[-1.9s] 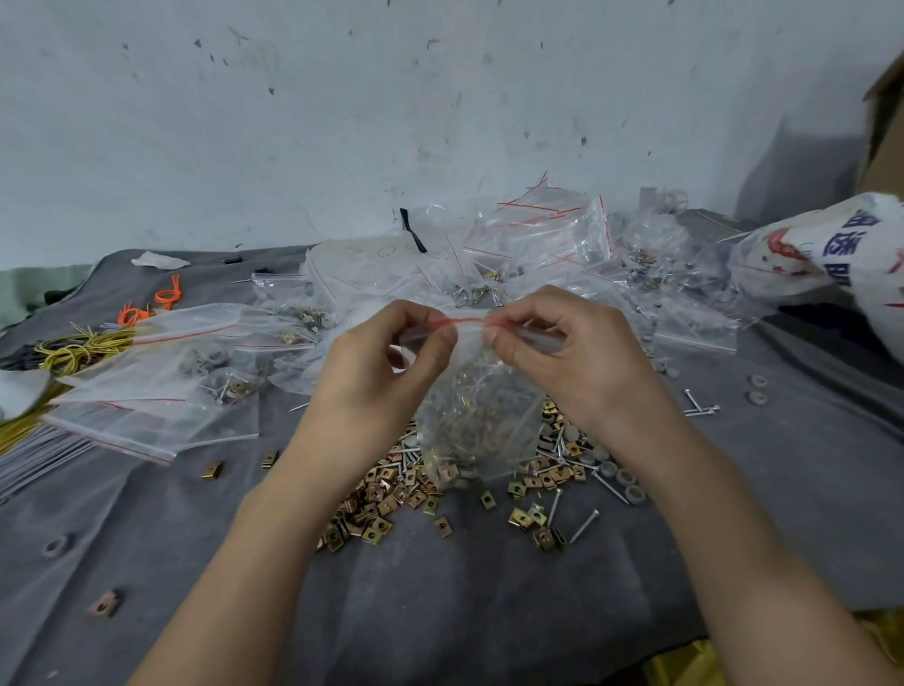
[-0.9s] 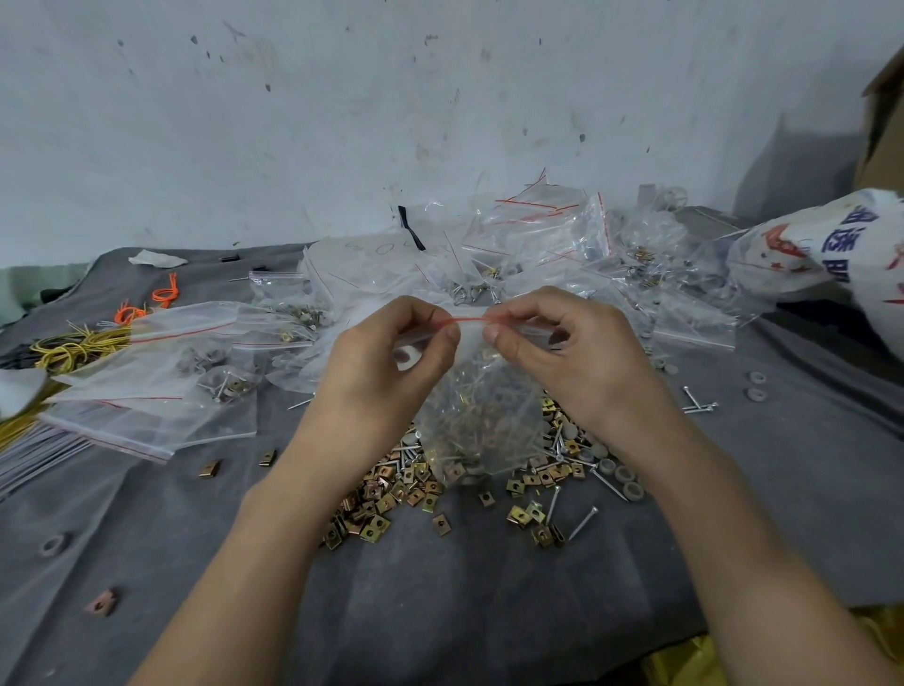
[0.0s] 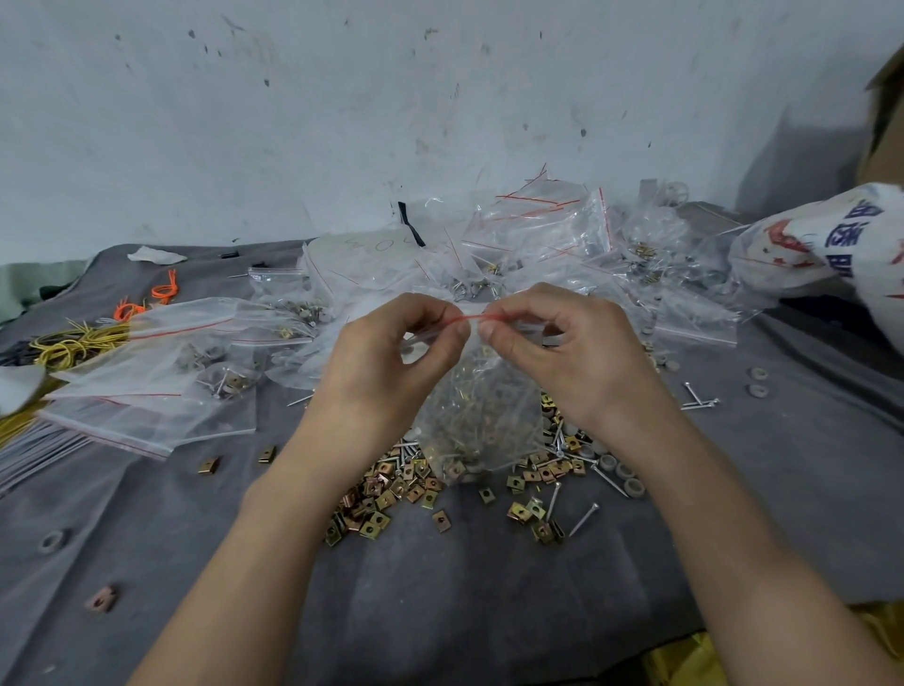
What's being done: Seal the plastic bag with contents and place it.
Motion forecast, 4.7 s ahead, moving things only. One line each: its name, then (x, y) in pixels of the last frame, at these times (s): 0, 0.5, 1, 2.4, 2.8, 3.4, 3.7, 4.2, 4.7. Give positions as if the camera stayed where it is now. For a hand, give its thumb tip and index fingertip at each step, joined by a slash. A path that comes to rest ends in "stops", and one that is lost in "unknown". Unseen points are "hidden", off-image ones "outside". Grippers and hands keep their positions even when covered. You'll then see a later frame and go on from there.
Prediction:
filled clear zip bag with red strip: (476, 396) (475, 391) (474, 393) (479, 402) (482, 397) (487, 391) (479, 402) (487, 391) (502, 381)
left hand: (466, 325)/(471, 326) (456, 322)/(458, 326) (468, 324)/(470, 326) (486, 327)/(485, 330) (484, 316)/(486, 316) (481, 310)/(476, 319) (483, 314)/(477, 320) (487, 305)/(481, 309) (468, 310)/(469, 316)
right hand: (476, 324)/(472, 320) (490, 320)/(487, 315) (482, 321)/(477, 317) (478, 324)/(497, 324) (485, 308)/(491, 318) (492, 290)/(479, 301) (492, 301)/(483, 314) (490, 300)/(489, 308) (541, 295)/(539, 293)

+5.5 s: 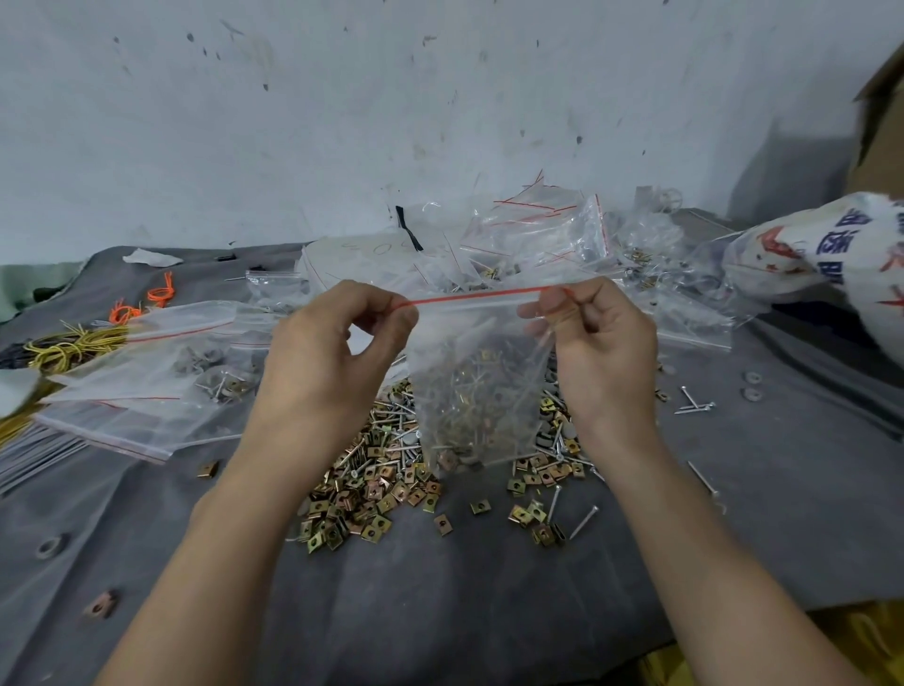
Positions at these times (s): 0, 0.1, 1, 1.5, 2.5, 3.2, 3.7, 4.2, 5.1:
filled clear zip bag with red strip: (479, 379) (473, 374) (358, 251) (185, 260) stops
small clear zip bag: hidden hidden hidden hidden hidden (380, 303) (434, 284) (448, 348) (500, 347)
left hand: (415, 307)/(415, 316) (408, 302)/(408, 314) (308, 170)/(320, 190) (216, 281)/(198, 283) (415, 338)/(398, 325) (362, 262)/(366, 272) (379, 258)/(387, 251) (361, 314)/(368, 315) (501, 361)/(512, 368)
right hand: (548, 294)/(543, 301) (546, 290)/(538, 297) (590, 261)/(571, 235) (544, 329)/(548, 282) (547, 348)/(547, 317) (524, 338)/(527, 305) (527, 300)/(503, 305) (498, 346)/(483, 334) (487, 336)/(492, 353)

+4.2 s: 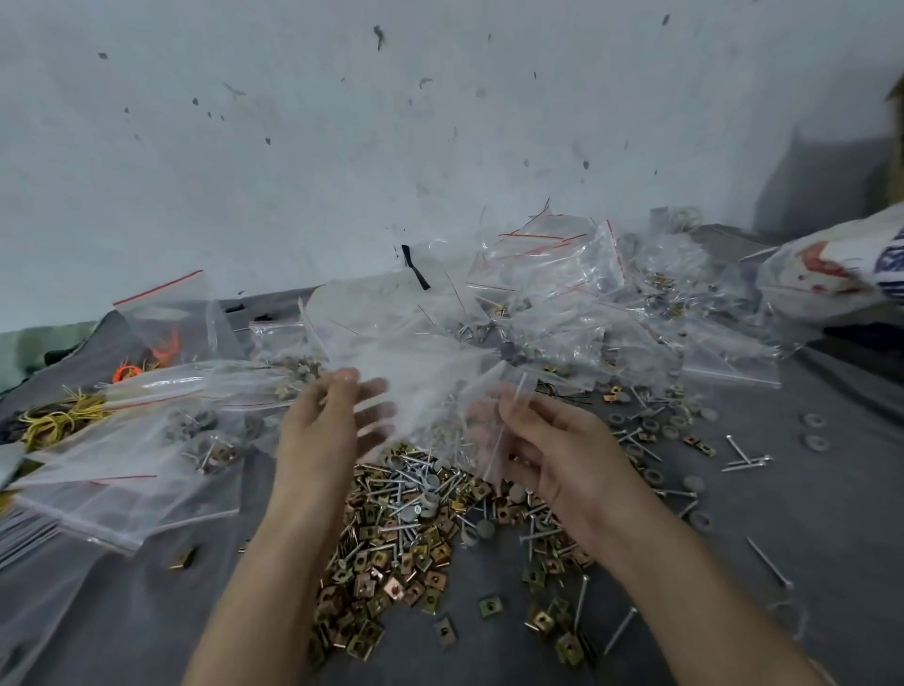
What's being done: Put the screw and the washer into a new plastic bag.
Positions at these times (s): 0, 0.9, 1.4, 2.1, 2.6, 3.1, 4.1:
small clear zip bag: (445, 410) (501, 414) (485, 415) (455, 442) (497, 466) (489, 455) (509, 440)
left hand: (345, 376)/(356, 375) (503, 431)/(517, 436) (462, 402)/(462, 404) (467, 464)/(460, 424) (484, 463)/(500, 461) (496, 453)/(482, 435) (384, 484)/(382, 465)
right hand: (502, 407)/(484, 393) (481, 406)/(493, 419) (510, 404)/(528, 419) (424, 495)/(439, 358) (463, 507)/(460, 408) (475, 487)/(476, 405) (487, 476)/(499, 404)

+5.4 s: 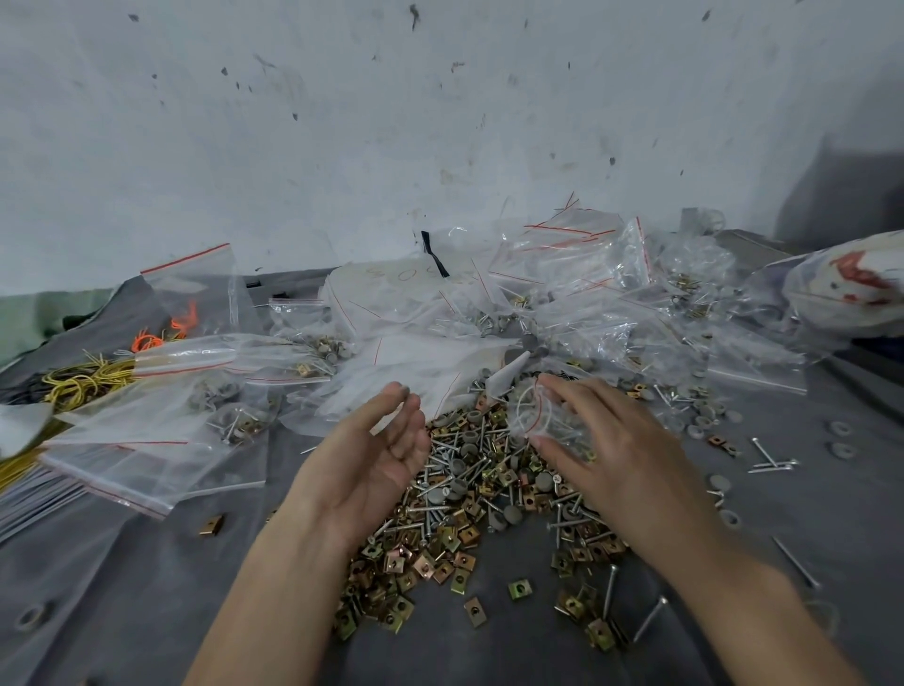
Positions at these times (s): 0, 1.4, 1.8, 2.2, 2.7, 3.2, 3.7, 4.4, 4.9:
small clear zip bag: (551, 417) (546, 418) (541, 413) (539, 406) (572, 386) (584, 388) (576, 391) (616, 378) (591, 377)
gray round washer: (404, 392) (428, 390) (441, 394) (479, 372) hidden hidden hidden hidden hidden
left hand: (411, 393)/(410, 388) (430, 402)/(433, 381) (438, 386)/(447, 378) (480, 371)/(490, 358) (514, 340)/(530, 338) (556, 377)/(561, 393) (475, 387)/(484, 382) (466, 431)/(473, 435) (438, 330)/(445, 325)
right hand: (537, 443)/(541, 379) (532, 445)/(539, 381) (528, 441)/(537, 378) (519, 435)/(531, 370) (550, 399)/(562, 339) (548, 411)/(585, 321) (547, 419)/(576, 337) (592, 377)/(605, 342) (579, 363)/(579, 345)

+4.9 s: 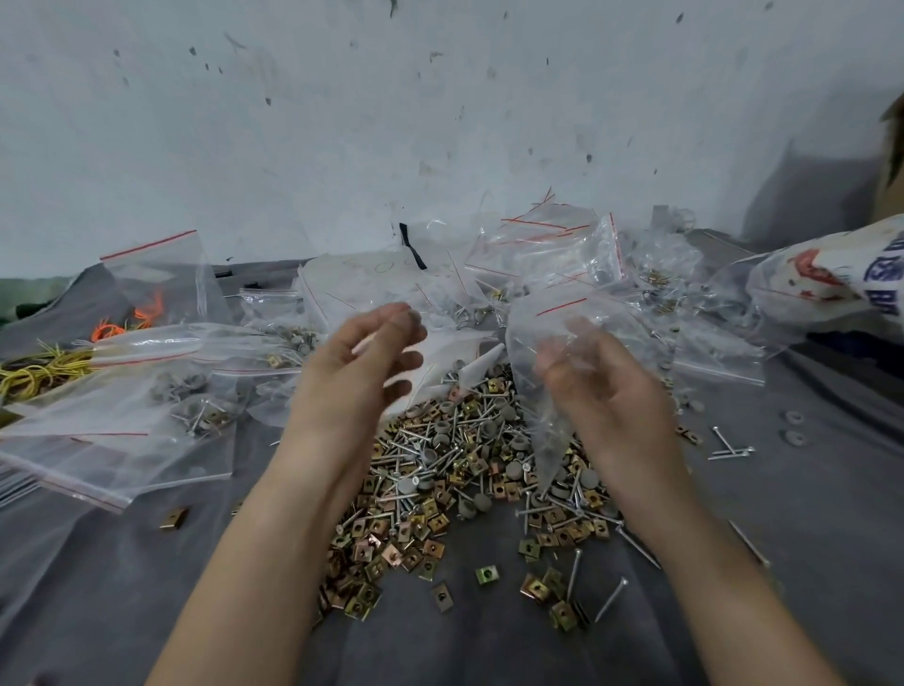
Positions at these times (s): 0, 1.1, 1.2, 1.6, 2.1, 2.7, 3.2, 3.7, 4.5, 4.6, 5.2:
small clear zip bag: (557, 365) (533, 365) (531, 366) (523, 366) (523, 365) (524, 372) (542, 360) (548, 361) stops
gray round washer: (415, 318) (427, 319) (426, 309) (446, 319) (448, 327) (472, 320) hidden hidden hidden hidden hidden
left hand: (407, 318)/(414, 313) (425, 326)/(428, 304) (422, 313)/(439, 310) (441, 310)/(450, 336) (457, 326)/(462, 300) (474, 314)/(479, 264) (417, 437)/(422, 432) (435, 443)/(432, 431) (425, 381)/(434, 368) (426, 376)/(434, 364) (431, 364)/(436, 354)
right hand: (544, 351)/(547, 334) (520, 379)/(525, 339) (519, 376)/(522, 341) (507, 384)/(519, 335) (503, 388)/(513, 338) (498, 393)/(514, 332) (524, 370)/(532, 340) (535, 366)/(548, 334) stops

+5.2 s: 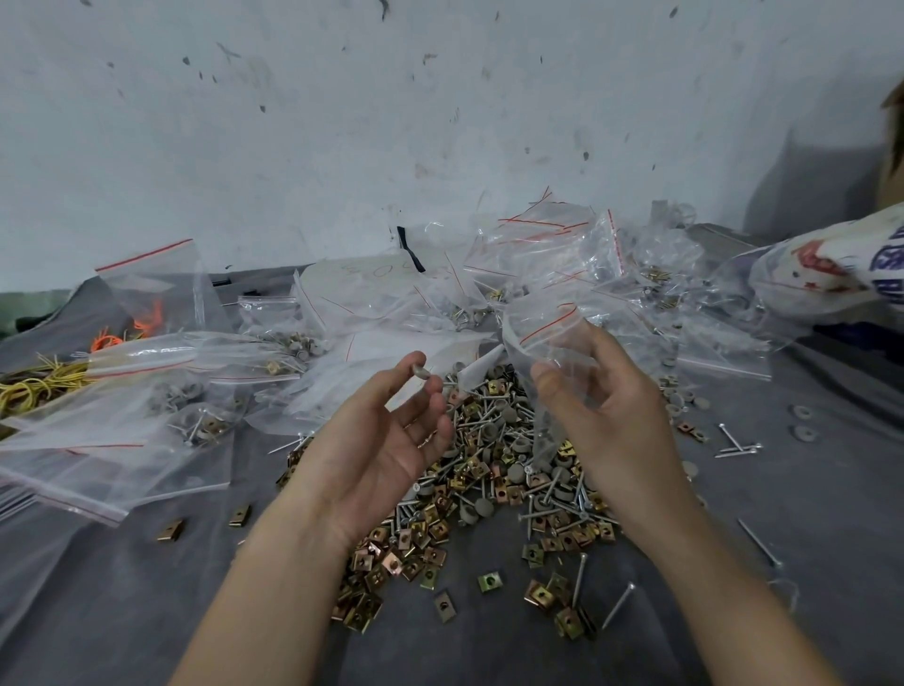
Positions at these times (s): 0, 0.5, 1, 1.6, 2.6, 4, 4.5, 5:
left hand: (427, 367)/(432, 357) (431, 385)/(435, 352) (429, 397)/(428, 353) (424, 386)/(430, 352) (415, 377)/(423, 350) (409, 328)/(414, 284) (506, 290)/(535, 254) (427, 407)/(442, 409)
right hand: (536, 366)/(550, 330) (536, 364)/(551, 324) (536, 367)/(545, 333) (536, 366)/(549, 326) (536, 368)/(548, 325) (527, 377)/(542, 327) (527, 374)/(559, 307) (555, 359)/(588, 292)

